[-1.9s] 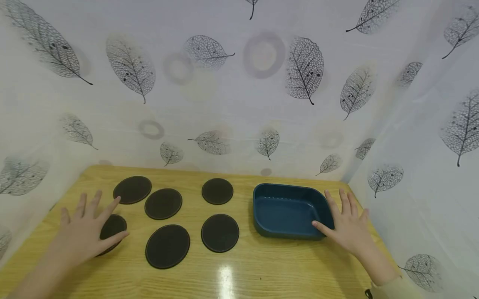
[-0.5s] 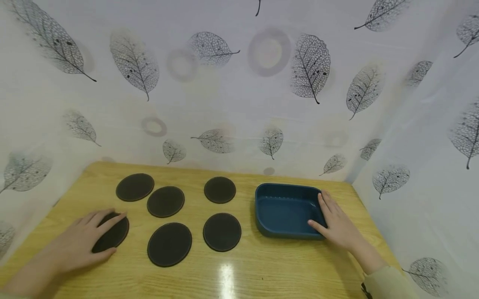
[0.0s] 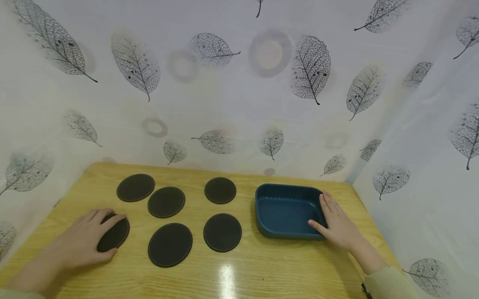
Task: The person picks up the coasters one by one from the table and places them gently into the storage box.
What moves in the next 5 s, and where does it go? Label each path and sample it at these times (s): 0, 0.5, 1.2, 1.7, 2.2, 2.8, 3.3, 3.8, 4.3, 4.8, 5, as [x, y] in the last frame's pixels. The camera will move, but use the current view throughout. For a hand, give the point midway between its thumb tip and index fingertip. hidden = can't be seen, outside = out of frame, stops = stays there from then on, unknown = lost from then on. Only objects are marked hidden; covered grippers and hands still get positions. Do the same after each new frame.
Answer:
round black coaster: [111, 233] [121, 228] [148, 216] [177, 211] [204, 208] [239, 202] [267, 197] [287, 206] [285, 213] [277, 218] [276, 218]
left hand: [122, 234] [130, 228] [157, 216] [185, 211] [211, 211] [248, 206] [276, 202] [295, 211] [293, 217] [288, 220] [287, 217]

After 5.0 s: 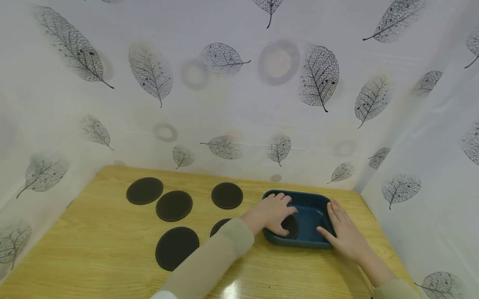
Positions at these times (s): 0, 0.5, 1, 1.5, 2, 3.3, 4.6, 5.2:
left hand: [294, 223] [280, 214] [263, 207] [235, 199] [205, 195] [163, 192] [161, 192] [157, 196]

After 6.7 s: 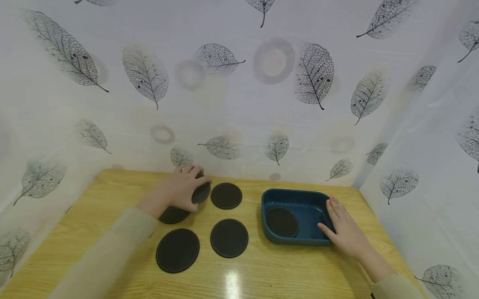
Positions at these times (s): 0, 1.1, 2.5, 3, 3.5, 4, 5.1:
round black coaster: [198, 189] [250, 203] [285, 217] [282, 219] stops
left hand: [204, 193] [258, 210] [294, 222] [292, 221] [284, 215] [267, 206] [217, 198]

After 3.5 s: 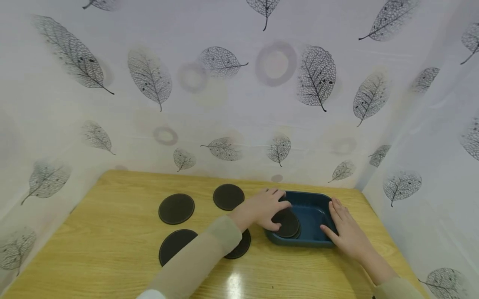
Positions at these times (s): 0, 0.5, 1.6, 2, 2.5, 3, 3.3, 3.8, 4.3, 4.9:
round black coaster: [177, 208] [177, 208] [177, 208] [177, 208] [177, 208] [179, 207] [179, 207] [180, 208] [180, 208] [191, 204]
left hand: [286, 216] [269, 207] [219, 199] [206, 202] [196, 207] [191, 210] [189, 211] [189, 212] [188, 212] [200, 206]

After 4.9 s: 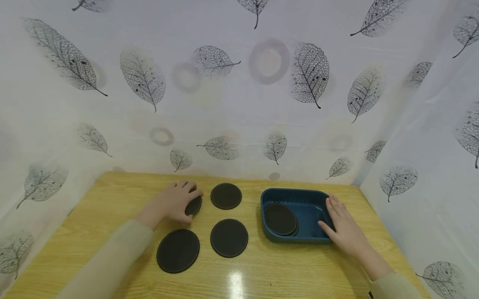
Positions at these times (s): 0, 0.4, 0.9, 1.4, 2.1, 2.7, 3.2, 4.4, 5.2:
round black coaster: [188, 204] [205, 200] [226, 200] [247, 200] [278, 207] [288, 211] [284, 219] stops
left hand: [197, 206] [213, 203] [233, 205] [255, 207] [286, 214] [298, 218] [294, 224] [282, 211] [249, 195]

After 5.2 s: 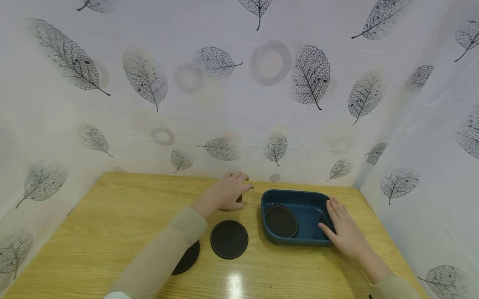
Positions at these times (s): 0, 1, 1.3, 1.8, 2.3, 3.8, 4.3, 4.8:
round black coaster: [228, 197] [229, 197] [229, 197] [229, 200] [230, 201] [278, 204] [288, 211] [285, 218]
left hand: [250, 196] [239, 201] [238, 202] [237, 206] [237, 205] [285, 210] [296, 217] [294, 222]

